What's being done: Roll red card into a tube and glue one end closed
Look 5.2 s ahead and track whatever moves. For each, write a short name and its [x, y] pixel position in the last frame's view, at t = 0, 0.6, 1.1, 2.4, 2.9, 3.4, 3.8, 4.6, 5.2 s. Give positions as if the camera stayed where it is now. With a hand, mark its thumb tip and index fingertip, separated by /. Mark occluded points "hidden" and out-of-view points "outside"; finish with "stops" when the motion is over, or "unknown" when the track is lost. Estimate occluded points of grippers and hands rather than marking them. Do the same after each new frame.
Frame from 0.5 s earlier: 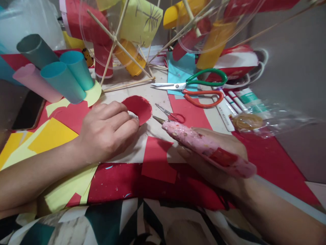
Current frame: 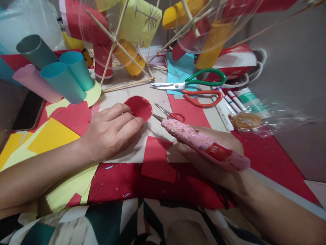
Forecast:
pink hot glue gun: [204, 144] [203, 145] hidden [199, 144] [202, 141] [200, 143] [198, 142] stops
left hand: [141, 126]/[140, 124] [143, 129]/[141, 128] [142, 130]/[141, 129] [138, 132]/[139, 127] [135, 128]/[137, 122] [136, 134]/[141, 129] [138, 132]/[143, 131] [137, 128]/[141, 132] [137, 129]/[142, 133]
right hand: [175, 144]/[170, 138] [174, 144]/[172, 147] unknown

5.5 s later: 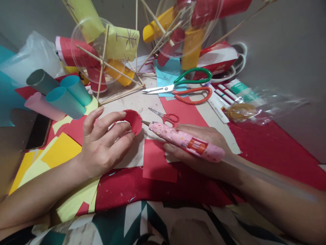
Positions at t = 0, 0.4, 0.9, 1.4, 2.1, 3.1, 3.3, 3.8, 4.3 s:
pink hot glue gun: [185, 141] [185, 142] [186, 146] [185, 146] [185, 138] [189, 143] [186, 146] [185, 148] [184, 148]
right hand: [162, 143]/[173, 151] [163, 144]/[176, 152] [163, 148]/[175, 155] [162, 147]/[176, 156] [162, 142]/[174, 149] [165, 144]/[176, 151] [163, 148]/[179, 154] stops

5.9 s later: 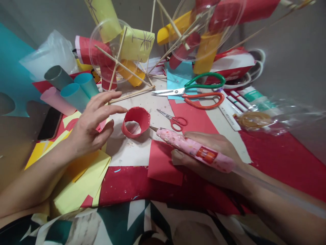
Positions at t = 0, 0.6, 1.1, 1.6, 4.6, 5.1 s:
pink hot glue gun: [193, 148] [196, 147] [199, 149] [201, 151] [210, 150] [211, 150]
red card tube: [136, 122] [136, 122] [136, 122] [136, 122] [142, 125] [143, 125]
left hand: [114, 122]/[126, 113] [124, 116]/[121, 114] [111, 116]/[114, 109] [118, 139]/[126, 126] [139, 143]/[140, 135] [138, 142]/[139, 137]
right hand: [170, 147]/[190, 158] [170, 150]/[183, 157] [172, 150]/[183, 159] [173, 151]/[183, 161] [181, 151]/[179, 154] unknown

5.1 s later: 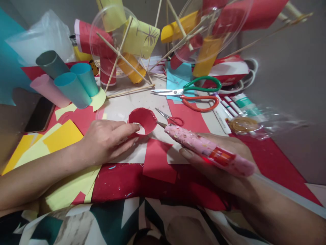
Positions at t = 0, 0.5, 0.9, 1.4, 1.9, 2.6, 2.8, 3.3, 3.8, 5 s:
pink hot glue gun: [207, 150] [208, 150] [208, 156] [211, 158] [210, 156] [207, 153] [206, 155] [202, 159] [198, 161] [198, 164]

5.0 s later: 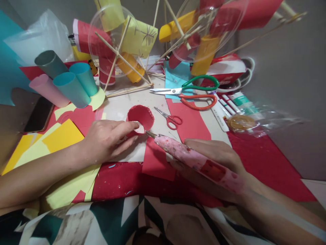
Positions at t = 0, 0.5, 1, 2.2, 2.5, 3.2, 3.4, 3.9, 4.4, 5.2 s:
pink hot glue gun: [196, 161] [200, 158] hidden [201, 157] [197, 157] [194, 157] [194, 158] [195, 160] [204, 159] [201, 153]
red card tube: [140, 119] [140, 119] [140, 120] [144, 120] [144, 120] [144, 120] [146, 121] [143, 121] [126, 123] [120, 117]
left hand: [138, 138]/[137, 131] [138, 137]/[137, 132] [140, 137]/[137, 132] [136, 138]/[142, 120] [137, 139]/[143, 120] [138, 139]/[143, 121] [133, 137]/[144, 120] [129, 130]/[138, 126] [130, 132]/[127, 135] [127, 131]/[125, 132]

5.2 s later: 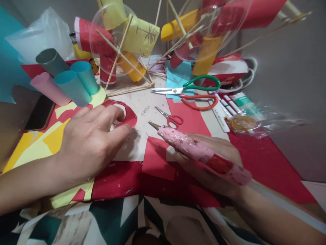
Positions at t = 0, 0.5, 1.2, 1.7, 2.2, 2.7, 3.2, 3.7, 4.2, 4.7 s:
pink hot glue gun: [202, 153] [196, 151] [183, 146] [181, 153] [176, 157] [173, 159] [179, 157] [183, 153] [185, 149] [201, 151]
red card tube: [121, 116] [129, 116] [127, 115] stops
left hand: [128, 130]/[125, 131] [133, 131]/[131, 129] [130, 131]/[129, 127] [131, 133]/[132, 123] [131, 132]/[133, 120] [130, 132]/[135, 119] [131, 131]/[135, 118] [130, 130]/[135, 117] [130, 131]/[134, 117] [127, 131]/[132, 114]
right hand: [169, 152]/[175, 157] [169, 150]/[172, 156] [160, 146]/[160, 146] [158, 152]/[167, 159] [154, 155]/[168, 162] [151, 156]/[167, 163] [158, 153]/[170, 162] [160, 150]/[162, 154] [161, 146]/[160, 144] [171, 148]/[183, 157]

